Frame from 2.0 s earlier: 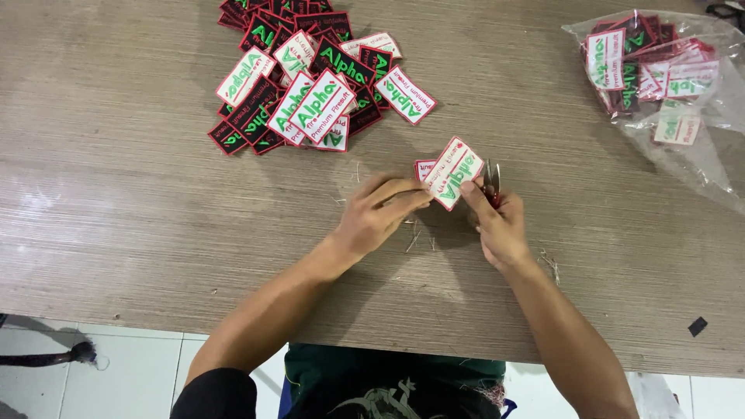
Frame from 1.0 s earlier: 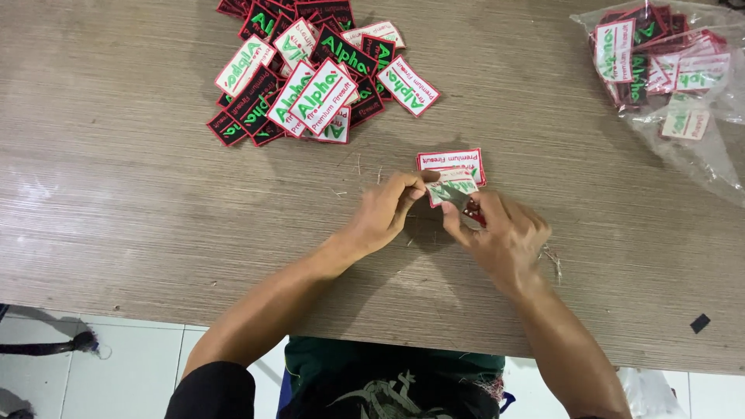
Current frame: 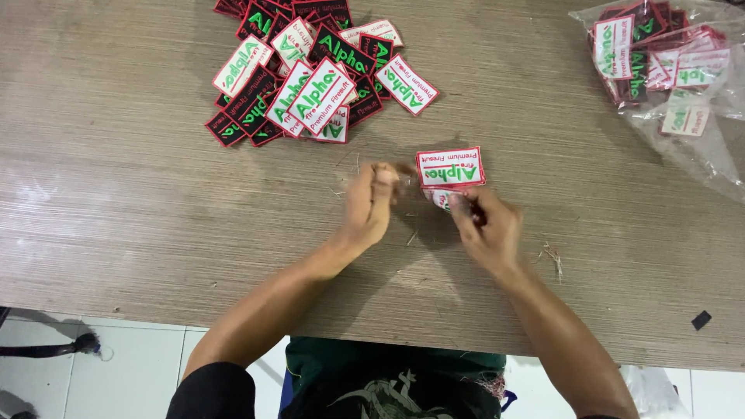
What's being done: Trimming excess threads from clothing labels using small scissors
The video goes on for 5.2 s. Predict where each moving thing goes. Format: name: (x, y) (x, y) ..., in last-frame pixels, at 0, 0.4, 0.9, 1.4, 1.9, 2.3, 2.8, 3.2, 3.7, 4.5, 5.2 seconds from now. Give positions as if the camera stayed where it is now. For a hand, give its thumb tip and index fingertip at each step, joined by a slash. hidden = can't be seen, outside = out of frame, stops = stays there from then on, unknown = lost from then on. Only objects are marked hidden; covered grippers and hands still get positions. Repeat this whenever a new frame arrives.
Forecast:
red-handled thread snips: (473, 209) (467, 197) (456, 201) (463, 196) (475, 189) (505, 175) (488, 178) (490, 176) (492, 188) (462, 195) (461, 197)
white Alpha label with red border: (443, 199) (428, 216) (424, 224) (425, 220) (429, 217) (431, 213) (438, 197) (439, 178) (444, 181) (427, 202) (430, 209)
left hand: (390, 174)/(402, 181) (426, 192)/(427, 181) (433, 202)/(433, 194) (433, 200)/(432, 195) (431, 196)/(431, 191) (424, 188)/(424, 185) (435, 215)/(430, 172) (418, 184)/(394, 146) (421, 189)/(421, 173) (424, 194)/(415, 180) (425, 194)/(425, 187)
right hand: (455, 199)/(462, 204) (455, 190)/(444, 192) (449, 197)/(453, 208) (459, 191)/(457, 207) (482, 175)/(466, 195) (487, 164)/(474, 181) (462, 176)/(466, 187) (465, 177)/(471, 184) (458, 175)/(461, 183) (454, 192)/(445, 206) (453, 192)/(447, 212)

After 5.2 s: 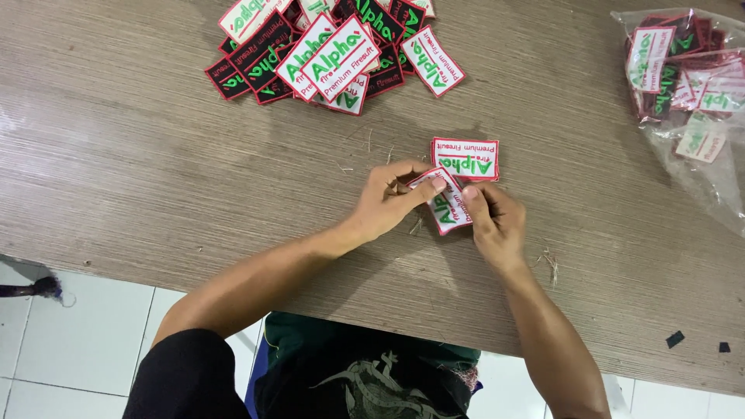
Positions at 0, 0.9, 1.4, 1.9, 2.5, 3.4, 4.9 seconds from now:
red-handled thread snips: (476, 191) (470, 196) (469, 194) (479, 189) (478, 191) (495, 197) (481, 203)
white Alpha label with red border: (443, 200) (449, 208) (449, 212) (450, 213) (448, 213) (424, 196) (421, 207)
left hand: (443, 184)/(442, 176) (447, 190)/(439, 179) (449, 193)/(451, 182) (450, 195)/(447, 183) (447, 195)/(450, 182) (442, 184)/(445, 174) (445, 194)/(447, 191)
right hand: (469, 185)/(458, 204) (468, 188)/(465, 205) (465, 188)/(460, 203) (478, 186)/(468, 205) (478, 189)/(465, 201) (480, 186)/(485, 175) (464, 196)/(466, 216)

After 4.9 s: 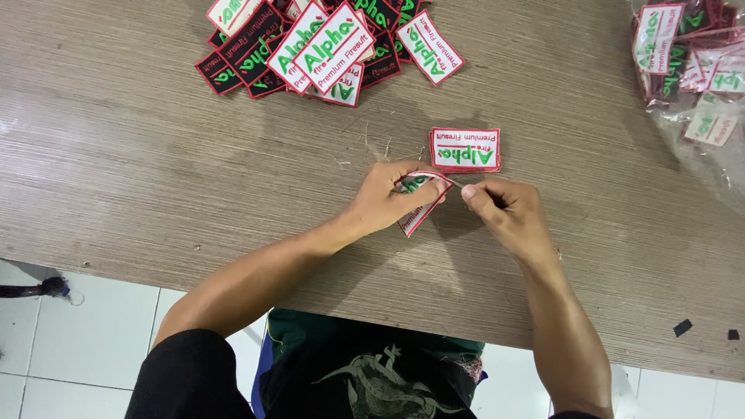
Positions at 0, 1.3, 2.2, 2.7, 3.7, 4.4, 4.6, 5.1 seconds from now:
red-handled thread snips: (482, 194) (477, 191) (521, 172) (512, 175) (491, 157) (525, 157) (499, 156) (501, 127)
white Alpha label with red border: (420, 200) (425, 199) (457, 182) (457, 189) (340, 27) stops
white Alpha label with red border: (466, 148) (466, 148) (466, 148) (466, 148) (461, 148) (475, 142) (449, 143) (454, 181)
left hand: (445, 186)/(446, 183) (427, 153)/(420, 202) (443, 207)/(443, 199) (443, 210)/(446, 201) (424, 183)/(414, 125) (441, 163)/(418, 101) (438, 145)/(434, 135) (440, 173)/(433, 180)
right hand: (465, 188)/(467, 208) (451, 186)/(460, 181) (487, 162)/(492, 166) (470, 162)/(479, 169) (460, 148)/(499, 128) (503, 138)/(506, 148) (478, 140)/(482, 144) (474, 116)/(489, 115)

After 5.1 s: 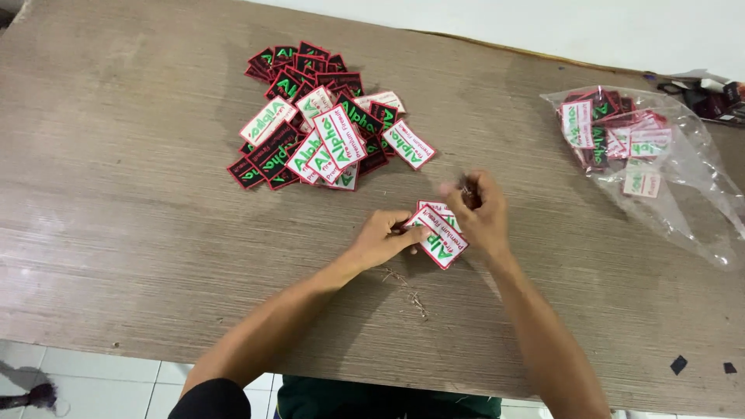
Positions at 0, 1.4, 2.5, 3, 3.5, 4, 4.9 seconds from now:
red-handled thread snips: (469, 193) (458, 240) (454, 240) (450, 237) (450, 237) (461, 242) (468, 240)
white Alpha label with red border: (438, 236) (431, 247) (434, 253) (436, 253) (436, 255) (426, 265) (426, 260)
left hand: (427, 233)/(422, 238) (431, 225)/(430, 224) (429, 229)/(433, 231) stops
right hand: (447, 187)/(458, 186) (447, 231)/(448, 244) (444, 232)/(443, 247) (444, 229)/(441, 245) (447, 228)/(444, 247) (447, 242)/(462, 236) (458, 240)/(468, 238)

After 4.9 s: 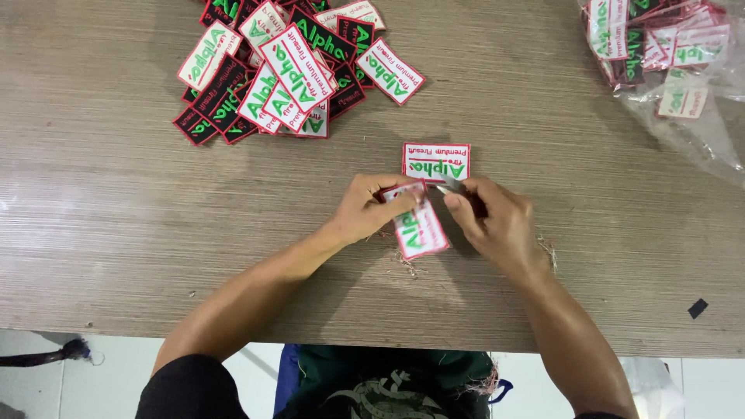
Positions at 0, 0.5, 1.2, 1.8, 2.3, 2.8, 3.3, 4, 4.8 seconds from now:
red-handled thread snips: (463, 194) (478, 200) (474, 194) (479, 196) (433, 207) (448, 187) (455, 200) (471, 191) (469, 189)
white Alpha label with red border: (414, 220) (421, 207) (426, 182) (419, 198) (414, 193) (410, 176) (422, 189) (413, 186) (418, 210)
left hand: (416, 199)/(421, 190) (415, 179)/(419, 179) (413, 169)/(407, 148) (412, 204)/(418, 184) (408, 198)/(417, 175) (410, 178)/(409, 154) (420, 195)/(413, 164) (420, 195)/(415, 163) (423, 199)/(420, 188)
right hand: (450, 196)/(463, 192) (457, 182)/(461, 180) (437, 188)/(450, 207) (455, 177)/(462, 172) (436, 195)/(430, 191) (436, 187)/(453, 181) (430, 178)/(444, 167) (431, 184)/(437, 185) (437, 184)/(439, 186)

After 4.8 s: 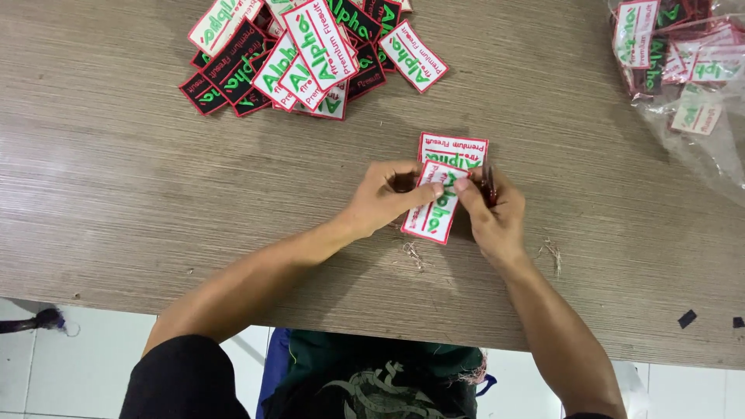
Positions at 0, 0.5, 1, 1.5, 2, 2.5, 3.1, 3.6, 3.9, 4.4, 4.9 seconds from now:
red-handled thread snips: (489, 186) (498, 183) (499, 183) (495, 187) (502, 181) (496, 189) (478, 190) (493, 186) (500, 187) (480, 185) (477, 199)
white Alpha label with red border: (434, 203) (444, 183) (446, 181) (442, 170) (463, 152) (453, 158) (424, 176) (434, 200) (437, 210) (420, 210) (418, 212)
left hand: (442, 192)/(439, 181) (426, 179)/(433, 160) (424, 180)/(427, 160) (436, 187)/(432, 157) (436, 190)/(448, 172) (440, 184)/(437, 160) (439, 175)/(433, 170) (448, 205)/(445, 192) (446, 211)/(446, 204) (441, 197)/(444, 190) (438, 200)/(438, 195)
right hand: (456, 178)/(457, 180) (492, 179)/(497, 166) (471, 178)/(472, 176) (460, 176)/(463, 182) (462, 165)/(464, 179) (455, 170)/(461, 188) (465, 187)/(455, 196) (470, 182)/(466, 181) (460, 181)/(462, 183) (490, 178)/(469, 187) (466, 194)/(466, 212)

